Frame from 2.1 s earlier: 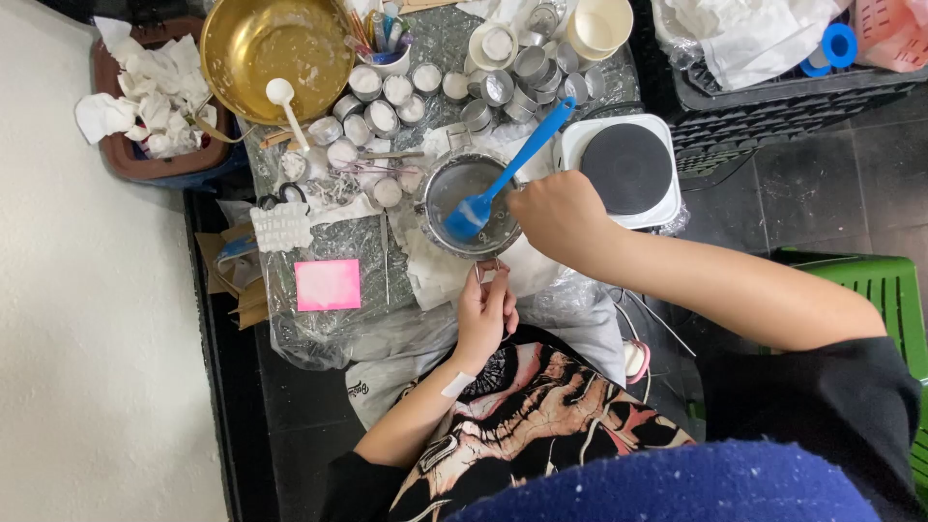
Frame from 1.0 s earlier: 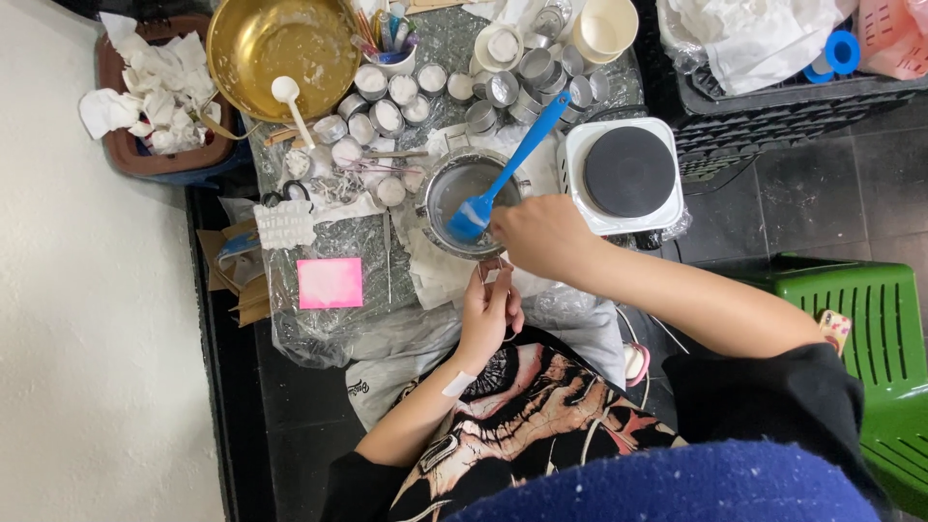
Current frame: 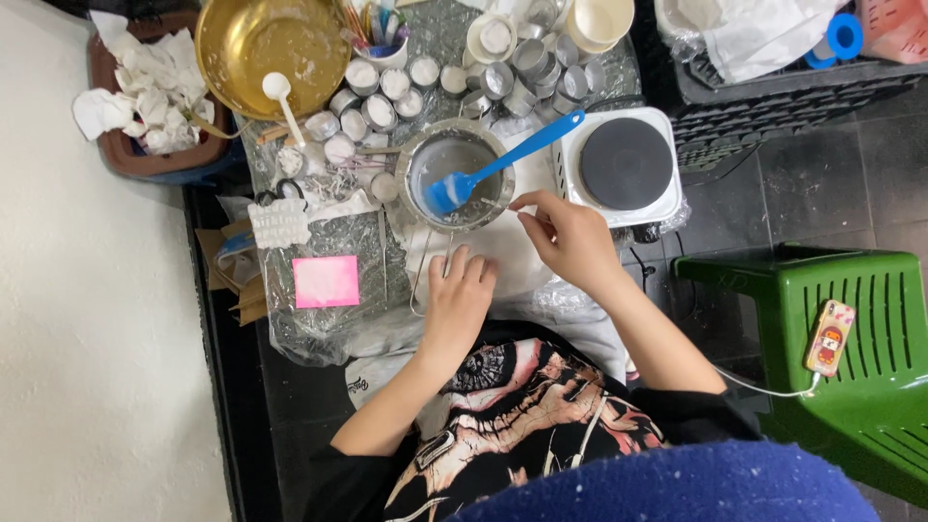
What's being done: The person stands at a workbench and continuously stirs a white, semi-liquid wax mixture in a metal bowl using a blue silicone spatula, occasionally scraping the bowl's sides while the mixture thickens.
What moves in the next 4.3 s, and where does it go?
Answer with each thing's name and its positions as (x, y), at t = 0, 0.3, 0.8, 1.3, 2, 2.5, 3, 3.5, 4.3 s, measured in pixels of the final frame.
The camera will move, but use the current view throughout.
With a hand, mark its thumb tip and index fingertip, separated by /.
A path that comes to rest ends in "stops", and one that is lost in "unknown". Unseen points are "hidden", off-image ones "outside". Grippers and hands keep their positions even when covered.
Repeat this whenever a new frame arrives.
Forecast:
blue silicone spatula: (502, 162) (502, 162) (502, 162) (502, 162) (502, 162) (502, 162) (510, 167) (516, 191) (506, 215)
small steel melting bowl with wire handle: (454, 175) (454, 175) (454, 175) (454, 175) (454, 175) (454, 175) (458, 170) (464, 201) (464, 202)
short thin candle wick: (496, 204) (501, 202) (496, 204) (496, 197) (472, 199) (350, 215) hidden hidden hidden
left hand: (480, 286)/(488, 259) (477, 281)/(491, 264) (483, 217)/(481, 193) (456, 199)/(446, 199) (460, 208)/(463, 198) (366, 217)/(359, 226) (464, 264)/(429, 228) (444, 272)/(429, 263) (437, 269)/(418, 245)
right hand: (523, 219)/(516, 206) (528, 218)/(521, 205) (519, 218)/(513, 203) (521, 213)/(515, 200) (485, 217)/(490, 203) (530, 160)/(552, 135) (516, 154)/(517, 152) (526, 184)/(521, 190) (520, 205)/(514, 218)

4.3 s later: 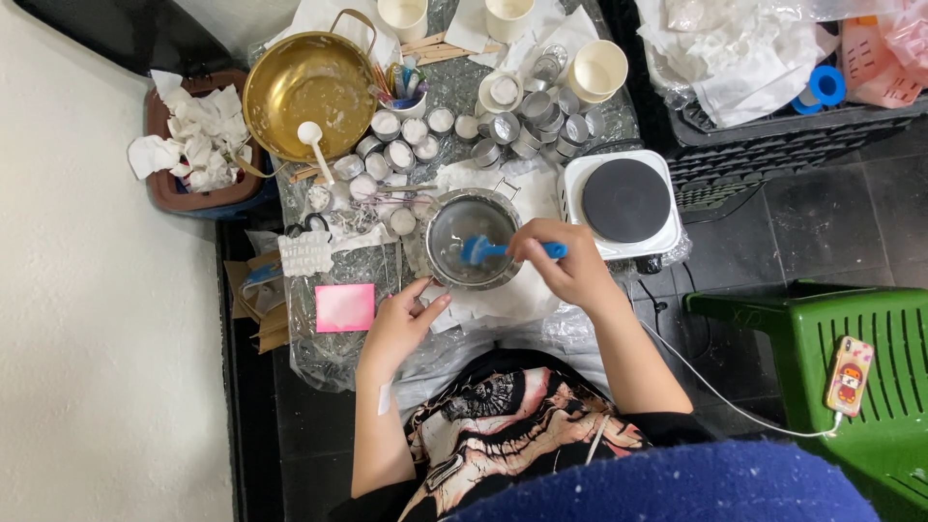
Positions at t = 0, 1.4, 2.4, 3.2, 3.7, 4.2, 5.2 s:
left hand: (448, 302)/(431, 280) (460, 308)/(432, 280) (463, 303)/(442, 307) stops
right hand: (524, 241)/(520, 254) (522, 231)/(518, 251) (520, 223)/(525, 248) (515, 227)/(515, 253) (521, 220)/(524, 247) (513, 218)/(518, 246) (526, 202)/(525, 234)

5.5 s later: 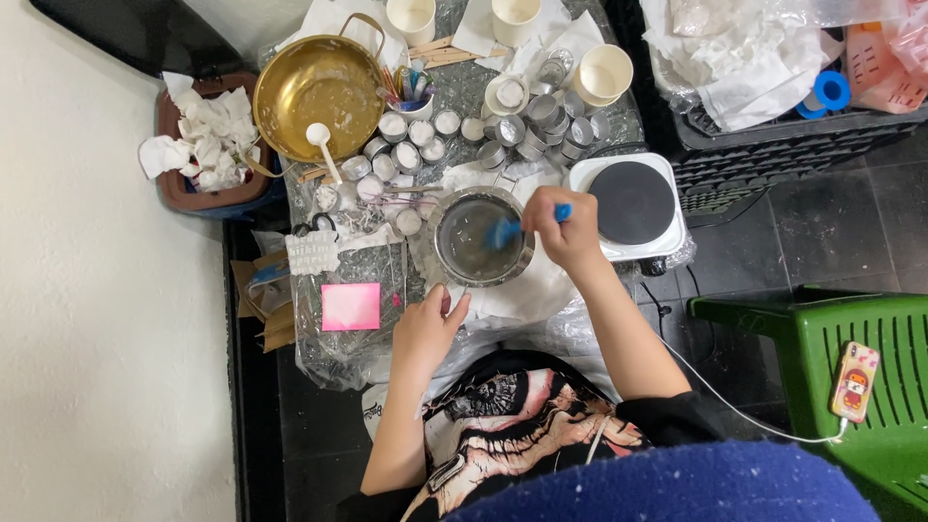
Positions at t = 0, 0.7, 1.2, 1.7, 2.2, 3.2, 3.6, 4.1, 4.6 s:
blue silicone spatula: (525, 225) (523, 215) (509, 241) (528, 253) (523, 215) (506, 234) (513, 222) (519, 220) (512, 241)
right hand: (539, 195)/(533, 224) (510, 223)/(516, 202) (499, 256)/(503, 239) (499, 270)/(515, 252) (513, 205)/(518, 208) (498, 236)/(507, 224) (504, 216)/(518, 212) (506, 211)/(516, 211) (498, 238)/(513, 237)

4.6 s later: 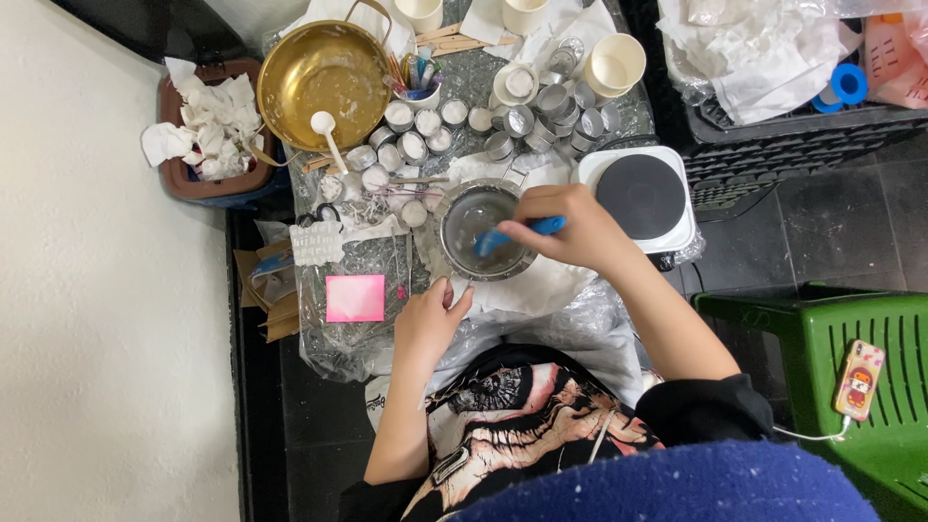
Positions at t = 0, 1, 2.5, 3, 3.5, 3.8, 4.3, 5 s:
blue silicone spatula: (518, 233) (529, 219) (533, 229) (521, 235) (471, 289) (460, 329) (464, 339) (475, 330)
small steel melting bowl with wire handle: (487, 231) (488, 228) (487, 229) (479, 235) (450, 292) (441, 332) (443, 328) (449, 328)
left hand: (472, 292)/(444, 307) (473, 289)/(447, 306) (475, 289)/(449, 305) (468, 294)/(442, 311) (443, 349)/(422, 361) (433, 388)/(411, 398) (437, 384)/(414, 394) (442, 385)/(420, 396)
right hand: (503, 230)/(518, 230) (518, 211)/(532, 213) (536, 198)/(544, 223) (516, 207)/(533, 228) (466, 280)/(478, 285) (454, 322)/(465, 324) (457, 330)/(471, 333) (466, 316)/(487, 321)

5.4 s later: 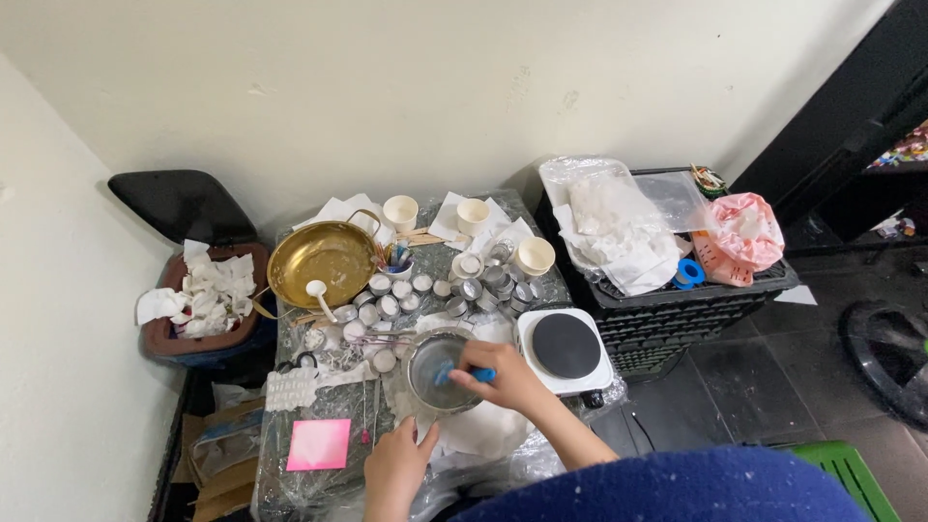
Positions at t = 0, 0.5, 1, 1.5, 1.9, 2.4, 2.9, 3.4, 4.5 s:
blue silicone spatula: (464, 376) (460, 370) (473, 342) (491, 318) (500, 303) (502, 301) (503, 304) (507, 302) (493, 307)
small steel melting bowl with wire handle: (444, 370) (446, 362) (450, 327) (465, 299) (471, 298) (473, 291) stops
left hand: (436, 426)/(414, 442) (439, 418)/(417, 429) (442, 380)/(419, 391) (454, 354)/(429, 365) (456, 353)/(432, 363) (459, 349)/(435, 359) (462, 347)/(438, 356) stops
right hand: (453, 376)/(468, 375) (449, 368)/(467, 365) (465, 335)/(479, 333) (484, 308)/(501, 311) (498, 290)/(510, 296) (500, 289)/(511, 294) (499, 289)/(509, 292) (500, 290)/(514, 295) (484, 302)/(495, 300)

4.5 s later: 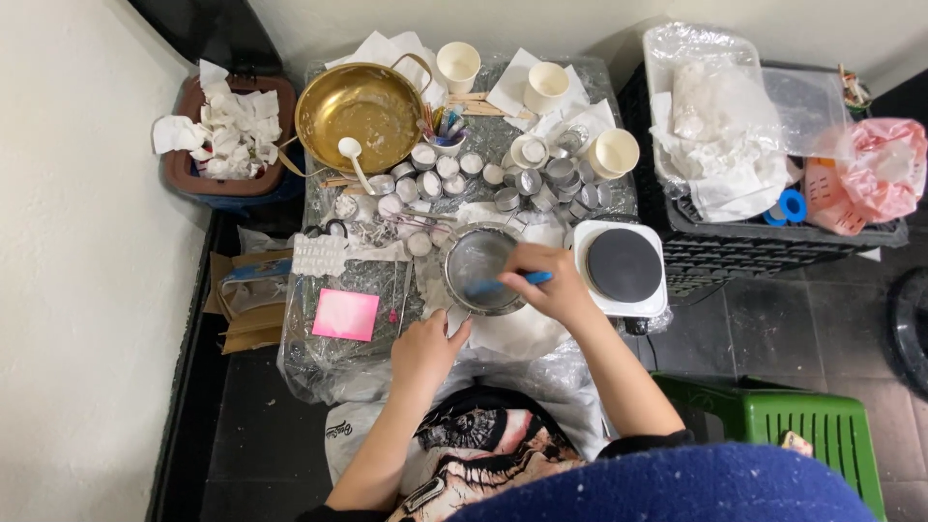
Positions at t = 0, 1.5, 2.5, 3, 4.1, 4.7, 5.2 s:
blue silicone spatula: (508, 283) (511, 265) (515, 264) (513, 263) (521, 268) (521, 252) (522, 251)
right hand: (499, 277)/(510, 276) (514, 254)/(516, 259) (511, 251)/(517, 257) (514, 250)/(519, 257) (522, 244)/(524, 260) (514, 241)/(521, 245) (519, 233)/(524, 243)

